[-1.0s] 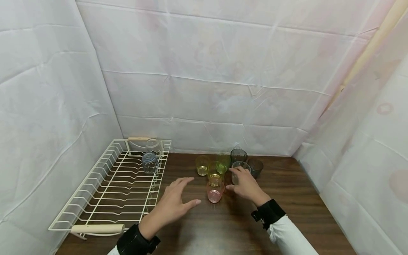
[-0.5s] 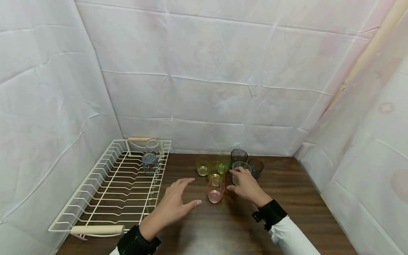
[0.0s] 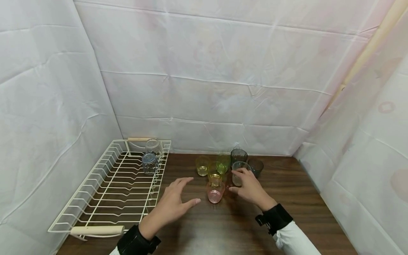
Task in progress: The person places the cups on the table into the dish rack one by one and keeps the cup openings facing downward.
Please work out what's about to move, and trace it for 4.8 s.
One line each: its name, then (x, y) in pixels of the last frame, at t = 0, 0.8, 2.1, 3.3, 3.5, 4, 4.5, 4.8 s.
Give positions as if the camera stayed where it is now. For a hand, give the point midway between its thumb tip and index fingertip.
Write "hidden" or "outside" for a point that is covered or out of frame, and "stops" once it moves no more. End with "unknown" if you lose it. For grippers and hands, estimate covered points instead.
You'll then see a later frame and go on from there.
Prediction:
amber brown cup: (238, 183) (242, 183) (241, 174) (226, 176) (226, 176) (225, 177) (223, 178) (220, 178)
left hand: (195, 191) (194, 191) (207, 189) (223, 174) (225, 174) (223, 173) (221, 174) (218, 174)
right hand: (230, 181) (246, 178) (248, 175) (232, 177) (231, 178) (230, 179) (227, 180) (226, 181)

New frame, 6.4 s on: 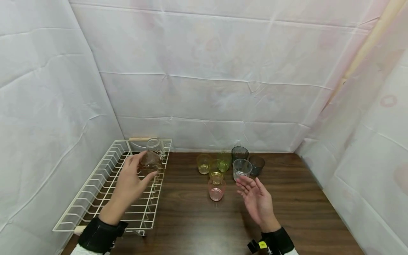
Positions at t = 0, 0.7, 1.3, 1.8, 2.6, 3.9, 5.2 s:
amber brown cup: hidden (137, 173) (141, 172) (147, 172) stops

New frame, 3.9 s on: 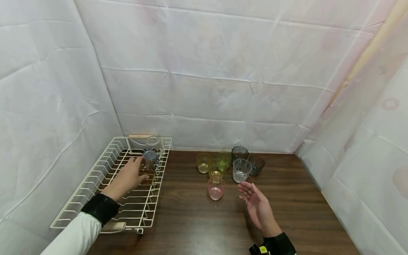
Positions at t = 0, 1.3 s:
right hand: (247, 184) (233, 181)

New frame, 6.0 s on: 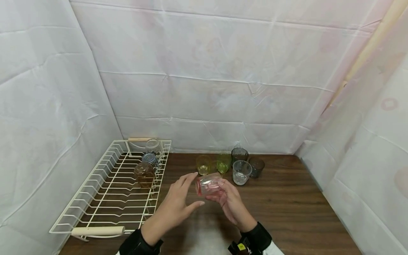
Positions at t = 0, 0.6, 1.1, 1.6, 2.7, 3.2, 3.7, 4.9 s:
pink cup: (210, 186) (209, 188) (208, 189) (207, 190) (200, 188) (181, 186) (158, 184) (136, 192)
left hand: (199, 190) (208, 189) (207, 191) (207, 192) (197, 190) (178, 186) (154, 182) (134, 188)
right hand: (213, 182) (215, 184) (213, 185) (212, 185) (212, 184) (225, 179) (240, 173) (250, 172)

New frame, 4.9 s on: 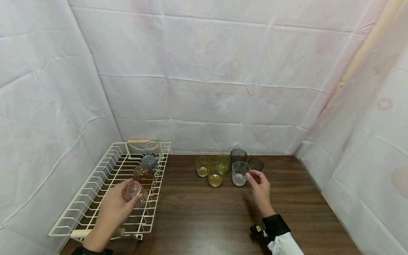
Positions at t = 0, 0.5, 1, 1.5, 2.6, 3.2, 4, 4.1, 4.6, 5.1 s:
left hand: (134, 189) (136, 190) (137, 191) (139, 192) (138, 191) (139, 191) (125, 184) (122, 182) (122, 181) (128, 181)
right hand: (249, 173) (249, 173) (249, 175) (250, 176) (250, 176) (250, 176) (243, 170) stops

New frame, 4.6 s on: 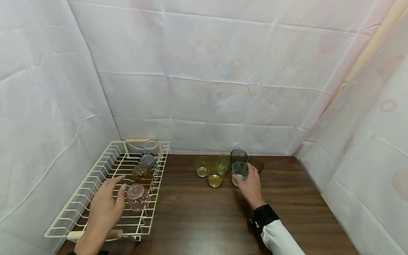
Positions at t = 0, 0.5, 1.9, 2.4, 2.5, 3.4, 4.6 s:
clear textured cup: (240, 174) (240, 174) (236, 174) (240, 174) (240, 174) (235, 175) (229, 176)
left hand: (121, 182) (126, 182) (132, 186) (133, 187) (133, 188) (135, 190) (197, 183)
right hand: (241, 170) (241, 172) (246, 175) (248, 176) (248, 176) (243, 177) (236, 176)

